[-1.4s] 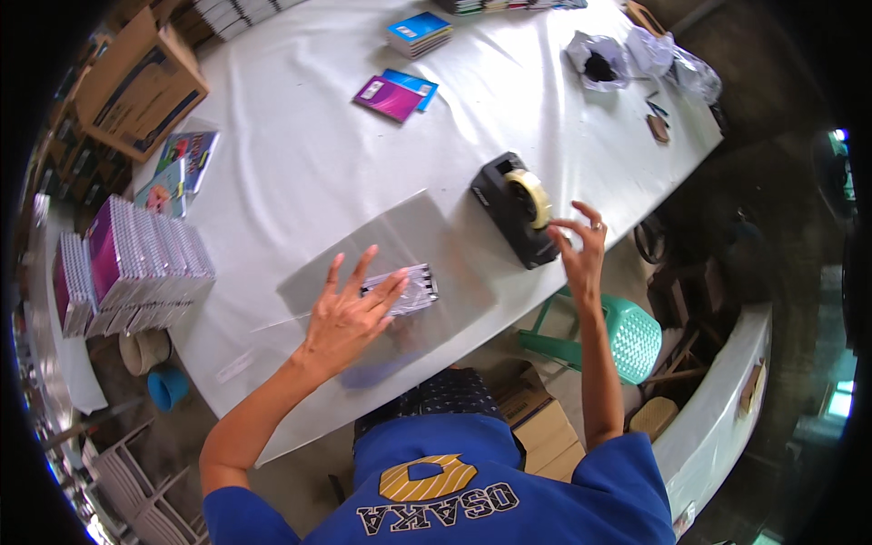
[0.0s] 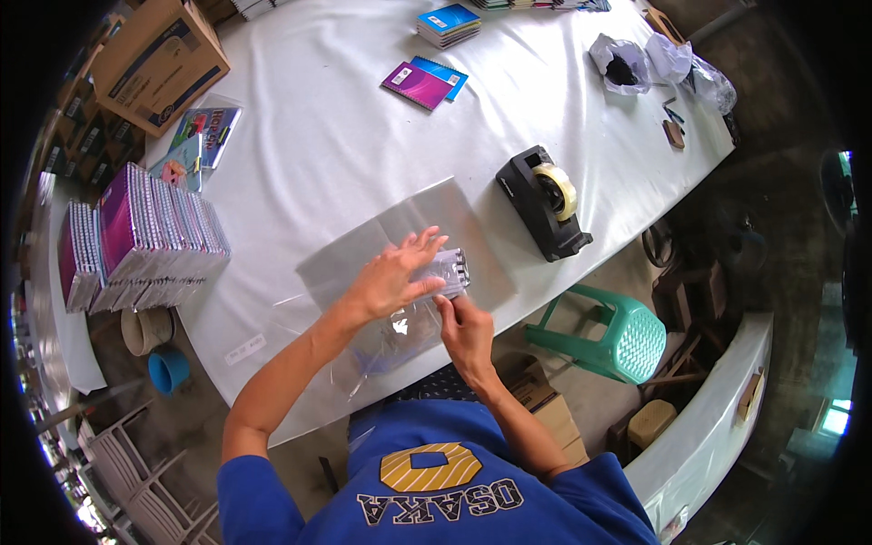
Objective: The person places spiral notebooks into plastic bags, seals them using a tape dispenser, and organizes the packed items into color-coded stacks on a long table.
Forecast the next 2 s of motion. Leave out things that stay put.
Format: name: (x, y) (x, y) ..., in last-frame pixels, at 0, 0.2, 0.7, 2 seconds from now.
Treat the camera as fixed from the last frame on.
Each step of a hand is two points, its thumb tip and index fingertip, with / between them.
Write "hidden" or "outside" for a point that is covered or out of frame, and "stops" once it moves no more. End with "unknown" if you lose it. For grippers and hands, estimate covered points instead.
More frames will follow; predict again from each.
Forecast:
bagged bundle of purple spiral notebooks: (433, 275) (441, 292) (375, 250) (240, 199)
empty clear plastic bag: hidden hidden (378, 298) (400, 265)
left hand: (440, 285)/(442, 240) (445, 295)/(448, 251) (400, 333)/(385, 295) (413, 249)/(398, 211)
right hand: (439, 299)/(444, 310) (482, 280)/(472, 284) (383, 245)/(398, 207) (424, 251)/(425, 224)

